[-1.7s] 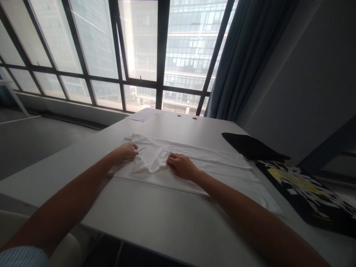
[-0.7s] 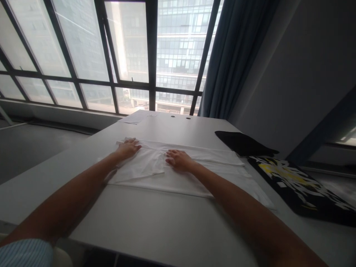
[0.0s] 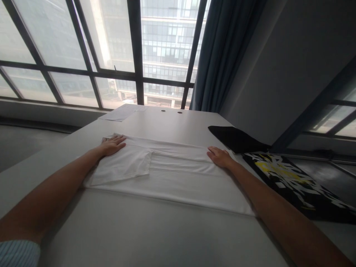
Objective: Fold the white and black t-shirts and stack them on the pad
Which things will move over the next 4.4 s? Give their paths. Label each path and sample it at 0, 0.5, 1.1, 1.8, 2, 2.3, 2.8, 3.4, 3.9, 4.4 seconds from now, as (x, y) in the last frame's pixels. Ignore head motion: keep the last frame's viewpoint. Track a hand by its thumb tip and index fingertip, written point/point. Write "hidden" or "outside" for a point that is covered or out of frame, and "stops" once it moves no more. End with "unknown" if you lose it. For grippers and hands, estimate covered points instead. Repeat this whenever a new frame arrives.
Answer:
white t-shirt: (167, 171) (170, 169) (187, 165) (187, 161) (186, 161) (178, 157) (178, 157) (175, 162) (172, 169) (170, 168)
left hand: (125, 144)/(125, 138) (127, 151)/(121, 144) (155, 138)/(154, 133) (154, 136)/(146, 131) (154, 135)/(147, 130) (151, 128)/(149, 124) (178, 169)/(173, 162) (162, 205)/(159, 211) (135, 225)/(133, 229) (150, 191)/(151, 178)
right hand: (208, 151)/(207, 148) (223, 153)/(223, 153) (259, 157)/(256, 156) (230, 160)/(230, 159) (229, 160)/(231, 160) (221, 166)/(224, 169) (219, 166)/(219, 166) (217, 175)/(213, 170) (214, 201)/(214, 197) (217, 202)/(216, 199)

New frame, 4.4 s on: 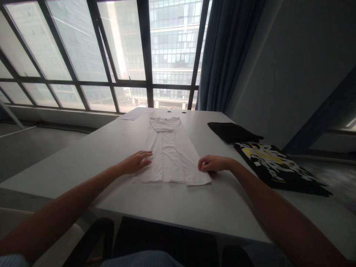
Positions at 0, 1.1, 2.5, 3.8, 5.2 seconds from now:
left hand: (151, 160)/(153, 155) (143, 165)/(149, 160) (145, 146)/(144, 142) (147, 137)/(146, 136) (146, 140)/(146, 134)
right hand: (201, 172)/(201, 171) (208, 166)/(197, 164) (188, 148)/(190, 145) (179, 144)/(180, 142) (180, 139)/(183, 137)

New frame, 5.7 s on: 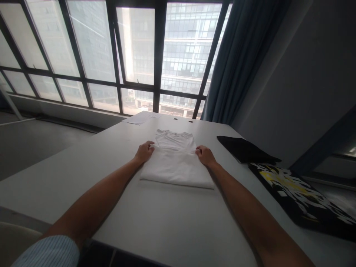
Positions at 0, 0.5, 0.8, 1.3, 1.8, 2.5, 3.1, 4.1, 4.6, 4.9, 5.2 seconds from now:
left hand: (153, 147)/(154, 144) (152, 145)/(151, 142) (152, 146)/(153, 143) (156, 149)/(158, 147) (162, 169)/(162, 160) (150, 185)/(160, 167) (149, 176)/(148, 175) (156, 140)/(156, 141) (177, 162)/(176, 157) (163, 162)/(162, 155) (174, 176)/(175, 167)
right hand: (197, 151)/(196, 149) (198, 149)/(200, 147) (197, 155)/(198, 149) (196, 152)/(195, 148) (190, 160)/(192, 154) (194, 181)/(192, 168) (209, 180)/(211, 185) (197, 144)/(196, 143) (176, 159)/(177, 153) (189, 160)/(191, 155) (181, 170)/(182, 161)

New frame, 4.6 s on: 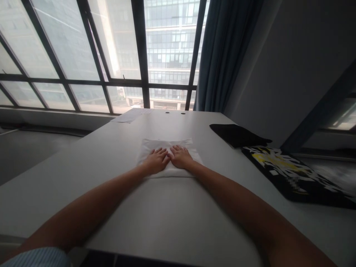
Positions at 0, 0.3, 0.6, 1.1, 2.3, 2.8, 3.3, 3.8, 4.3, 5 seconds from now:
white t-shirt: (169, 157) (169, 157) (169, 157) (169, 161) (166, 158) (169, 157) (170, 156) (207, 105) (218, 116) (239, 137)
left hand: (169, 157)/(169, 152) (156, 159)/(154, 152) (167, 172)/(168, 162) (148, 142)/(146, 139) (150, 157)/(147, 150) (153, 169)/(155, 158) (145, 163)/(147, 155) (142, 167)/(145, 159) (143, 168)/(145, 160) (174, 156)/(171, 149)
right hand: (168, 154)/(170, 148) (182, 153)/(184, 147) (174, 164)/(175, 155) (189, 143)/(191, 138) (181, 153)/(185, 147) (186, 147)/(192, 150) (183, 139)/(185, 140) (215, 89)/(214, 90) unknown

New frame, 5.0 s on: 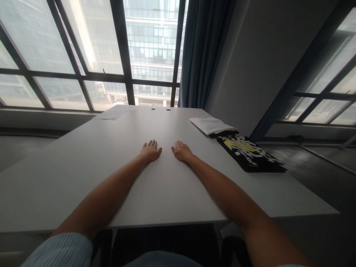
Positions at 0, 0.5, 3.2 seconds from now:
black t-shirt with yellow and white print: (249, 152) (249, 152) (144, 153)
left hand: (161, 147)/(158, 142) (161, 148)/(158, 143) (118, 139)/(123, 137)
right hand: (172, 147)/(175, 142) (172, 147)/(175, 143) (150, 129)/(159, 130)

